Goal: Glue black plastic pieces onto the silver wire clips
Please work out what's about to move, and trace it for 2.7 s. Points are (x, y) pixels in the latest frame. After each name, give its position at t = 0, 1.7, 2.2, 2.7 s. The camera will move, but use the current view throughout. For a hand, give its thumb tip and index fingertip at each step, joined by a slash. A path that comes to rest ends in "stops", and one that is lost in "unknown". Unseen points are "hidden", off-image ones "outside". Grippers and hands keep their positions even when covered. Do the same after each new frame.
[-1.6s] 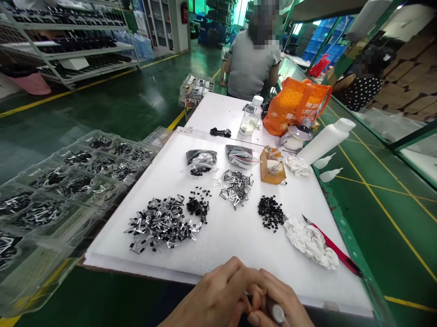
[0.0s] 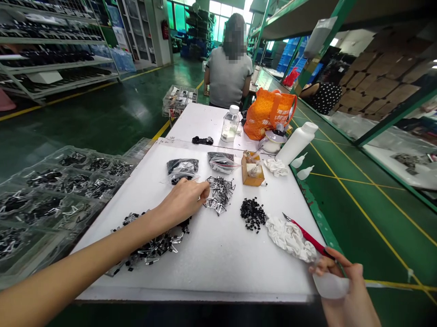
small translucent glue bottle: (330, 285) hidden (333, 272) (315, 272)
right hand: (354, 257)/(329, 252) (317, 272)/(296, 239) (318, 259)/(311, 244) (293, 252)/(292, 258)

